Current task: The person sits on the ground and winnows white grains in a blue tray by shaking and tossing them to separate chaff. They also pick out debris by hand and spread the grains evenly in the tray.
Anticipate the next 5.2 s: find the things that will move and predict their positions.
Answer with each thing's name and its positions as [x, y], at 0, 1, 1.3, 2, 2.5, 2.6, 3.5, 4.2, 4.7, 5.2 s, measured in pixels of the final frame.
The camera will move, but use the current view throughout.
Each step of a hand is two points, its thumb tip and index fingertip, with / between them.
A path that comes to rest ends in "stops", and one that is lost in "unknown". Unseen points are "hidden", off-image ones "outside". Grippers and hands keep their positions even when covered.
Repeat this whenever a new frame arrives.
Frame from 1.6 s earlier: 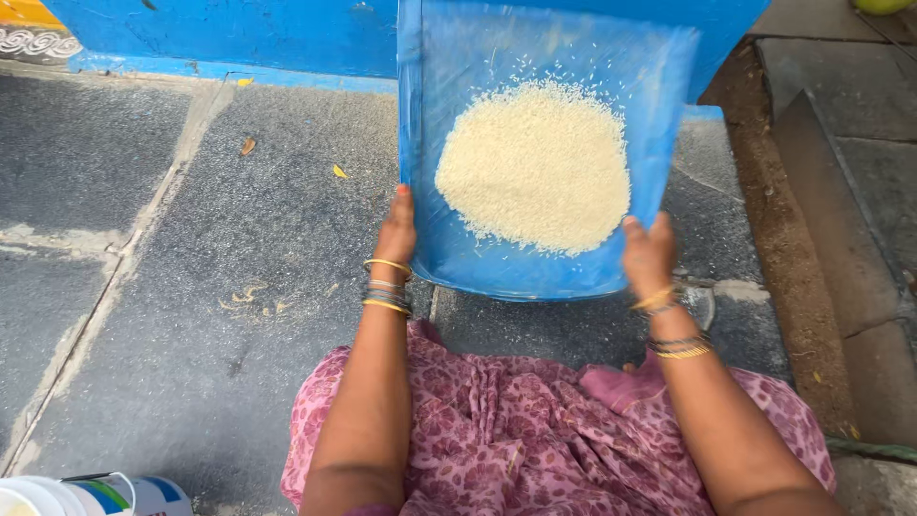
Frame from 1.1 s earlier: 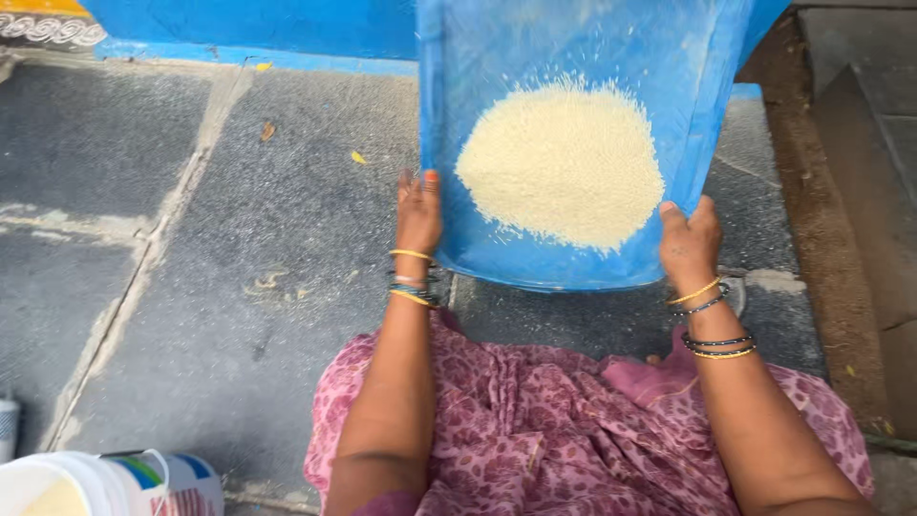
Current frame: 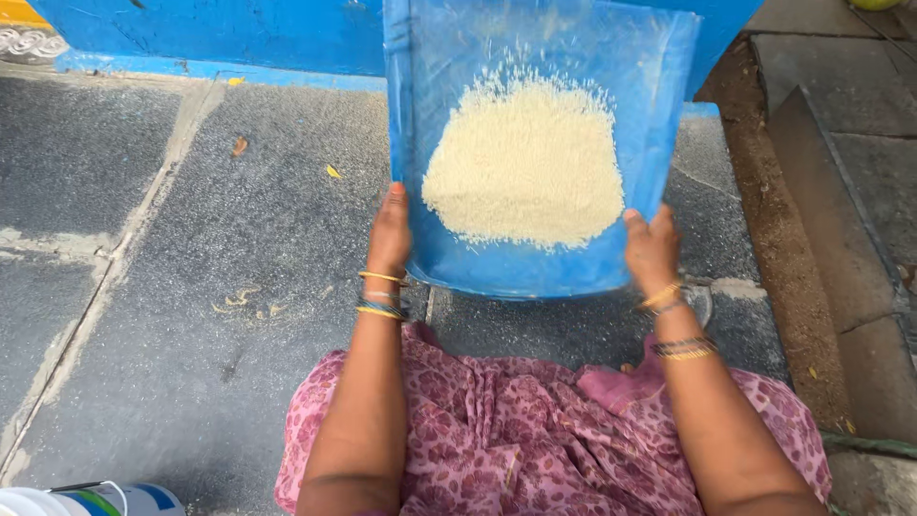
blue plastic winnowing tray: [530, 146] [539, 130] [514, 201] [518, 184] [517, 200] [520, 176] [514, 219] [525, 162] [520, 192] [515, 215]
pile of white grains: [524, 163] [530, 155] [513, 207] [516, 209] [512, 221] [515, 200] [508, 239] [519, 184] [516, 210] [513, 223]
left hand: [400, 198]/[399, 197] [412, 188]/[407, 190] [413, 200]/[415, 218] [409, 191]/[418, 205] [411, 191]/[411, 216] [408, 186]/[407, 208] [412, 206]/[420, 230] [405, 188]/[406, 200] [411, 197]/[417, 214] [418, 207]/[418, 234]
right hand: [628, 219]/[638, 217] [642, 199]/[653, 199] [600, 223]/[614, 226] [609, 230]/[616, 234] [604, 221]/[612, 231] [623, 209]/[627, 223] [602, 224]/[613, 237] [631, 201]/[639, 212] [618, 214]/[628, 227] [608, 218]/[619, 228]

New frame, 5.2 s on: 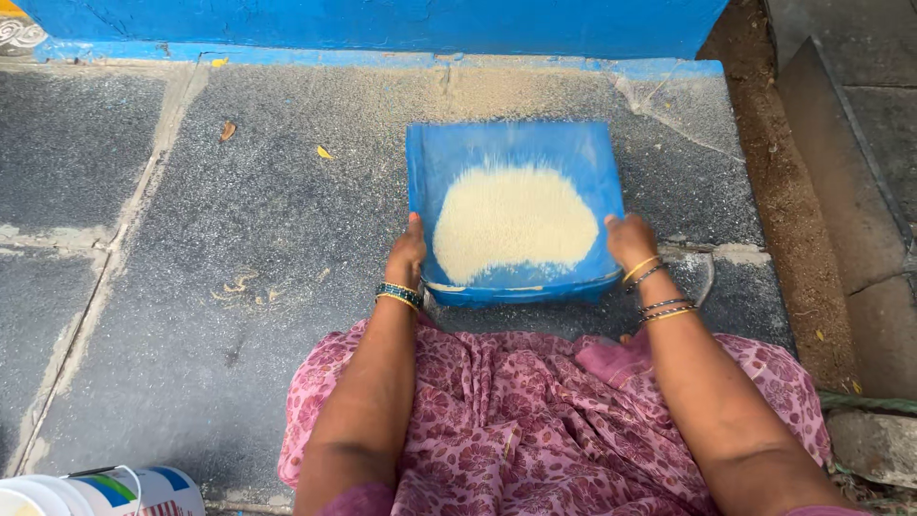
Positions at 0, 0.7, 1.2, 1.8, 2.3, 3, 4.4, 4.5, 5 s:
blue plastic winnowing tray: [514, 212] [524, 136] [525, 165] [511, 234] [520, 245] stops
pile of white grains: [513, 221] [521, 162] [519, 185] [514, 252] [524, 265] stops
left hand: [417, 207]/[419, 234] [398, 192]/[406, 204] [404, 196]/[410, 209] [430, 243]/[417, 259] [449, 269]/[424, 257] [467, 231]/[471, 257] [482, 228]/[484, 250] stops
right hand: [609, 212]/[621, 222] [638, 191]/[644, 200] [635, 200]/[644, 211] [594, 246]/[610, 253] [613, 264]/[627, 260] [601, 258]/[599, 248] [560, 242]/[553, 250] [558, 241]/[550, 248] [552, 236]/[544, 246]

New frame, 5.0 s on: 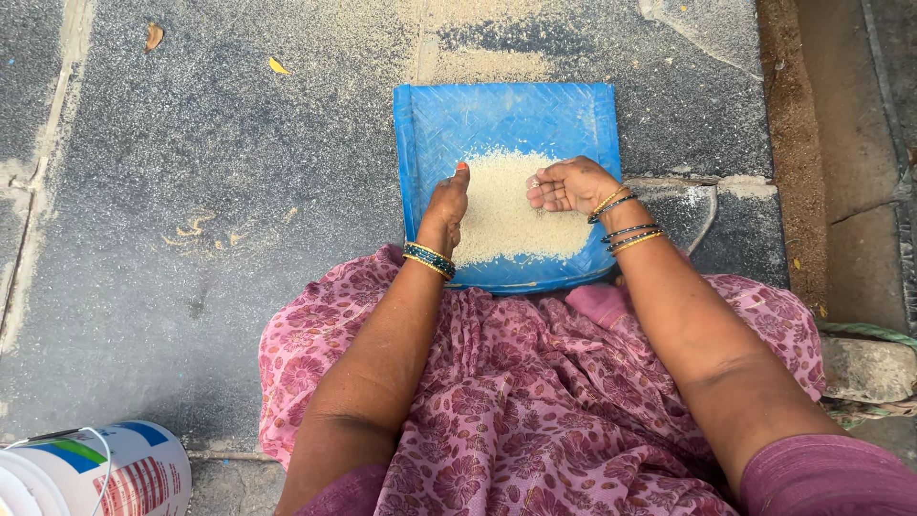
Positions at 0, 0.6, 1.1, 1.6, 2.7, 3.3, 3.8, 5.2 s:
left hand: [462, 163]/[457, 181] [462, 163]/[454, 181] [461, 164]/[454, 181] [461, 163]/[454, 180] [426, 146]/[436, 164] [452, 157]/[454, 174] [445, 154]/[453, 172] [457, 158]/[460, 184]
right hand: [543, 171]/[532, 182] [544, 181]/[534, 184] [542, 178]/[533, 184] [540, 174]/[536, 182] [553, 170]/[566, 193] [535, 206]/[554, 219] [553, 172]/[547, 193] [556, 203]/[555, 186]

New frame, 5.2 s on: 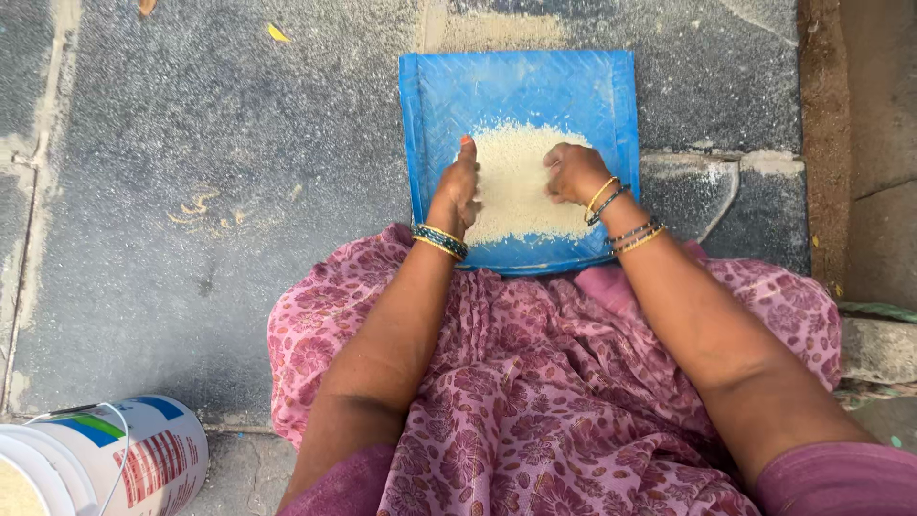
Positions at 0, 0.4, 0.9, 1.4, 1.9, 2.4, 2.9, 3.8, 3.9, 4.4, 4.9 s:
pile of white grains: [519, 183] [519, 183] [519, 183] [519, 183] [519, 183] [519, 183] [519, 183] [526, 184] [527, 184] [528, 194] [528, 212]
left hand: [459, 137]/[462, 163] [451, 134]/[451, 158] [466, 145]/[450, 171] [466, 141]/[450, 169] [466, 139]/[457, 166] [464, 139]/[454, 166] [446, 147]/[443, 167] [467, 175]/[461, 161] [466, 181]/[458, 166] [471, 169]/[471, 151] [486, 154]/[492, 143]
right hand: [563, 183]/[562, 164] [605, 152]/[602, 148] [590, 166]/[582, 153] [564, 177]/[555, 172] [557, 185]/[554, 174] [557, 181]/[553, 175] [600, 141]/[603, 134] [592, 164]/[591, 140] [602, 168]/[602, 143] [584, 156]/[576, 136] [546, 151]/[528, 137]

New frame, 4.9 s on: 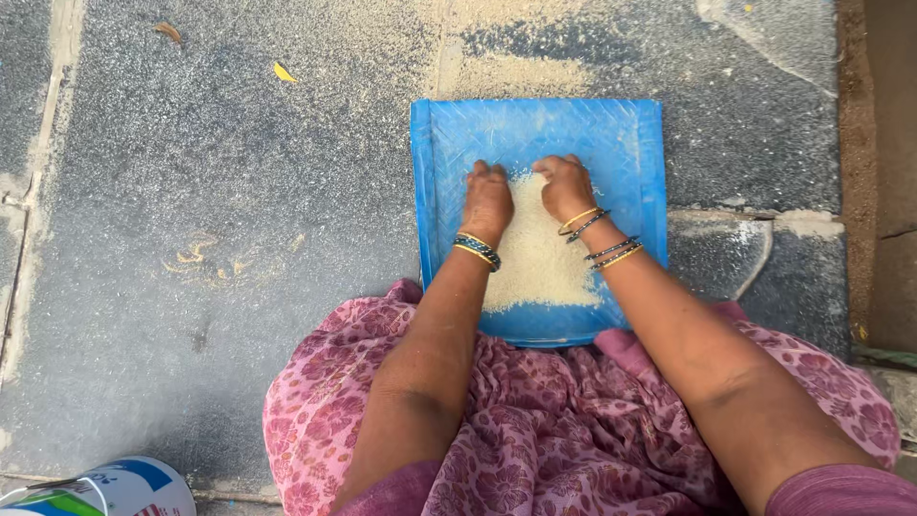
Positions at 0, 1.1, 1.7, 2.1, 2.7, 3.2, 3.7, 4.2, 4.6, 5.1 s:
pile of white grains: [536, 248] [528, 234] [523, 219] [526, 216] [526, 238] [537, 235] [525, 221] [515, 215] [515, 212] [521, 236]
left hand: [493, 188]/[500, 176] [508, 215]/[507, 192] [477, 256]/[474, 251] [505, 272]/[495, 268] [520, 225]/[515, 201] [481, 207]/[482, 199] [472, 222]/[469, 216] [523, 281]/[505, 263] [529, 277]/[515, 264] [526, 253]/[517, 241]
right hand: [555, 185]/[537, 169] [545, 205]/[533, 189] [553, 273]/[562, 251] [518, 285]/[530, 268] [530, 228]/[531, 204] [595, 198]/[569, 174] [597, 214]/[574, 200] [556, 269]/[556, 249] [546, 276]/[551, 258] [536, 243]/[538, 221]

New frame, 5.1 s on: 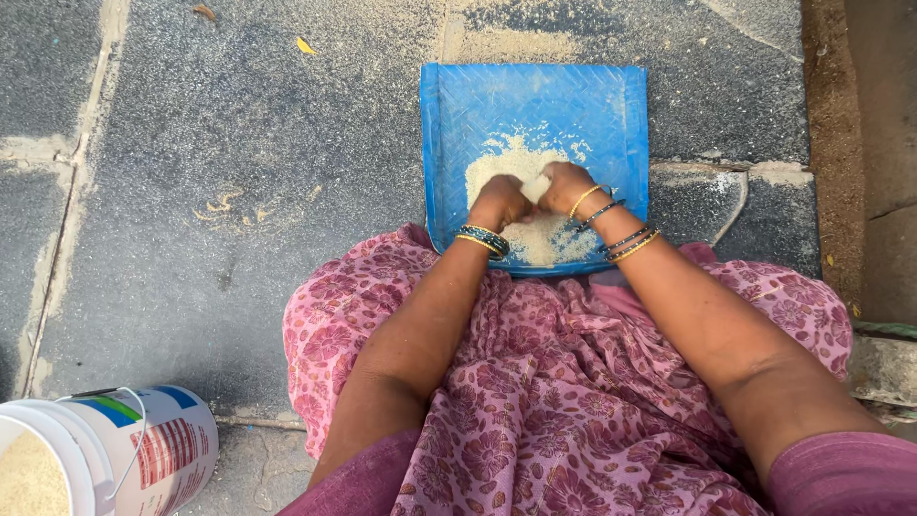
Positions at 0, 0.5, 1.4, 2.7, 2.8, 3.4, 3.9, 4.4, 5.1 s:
pile of white grains: [527, 202] [532, 210] [543, 199] [538, 187] [536, 188] [532, 199] [530, 208] stops
left hand: [532, 215]/[524, 205] [510, 182]/[521, 169] [492, 75]/[495, 74] [491, 73]/[487, 74] [489, 77]/[484, 78] [491, 83]/[483, 81] [495, 83]/[485, 81] [496, 86]/[486, 84] [504, 109]/[497, 112]
right hand: [542, 209]/[544, 189] [536, 191]/[533, 165] [567, 132]/[567, 127] [485, 237]/[470, 226] [486, 247]/[471, 237] [524, 235]/[521, 232] [538, 176]/[529, 170] [523, 183]/[523, 178] [539, 146]/[532, 158]

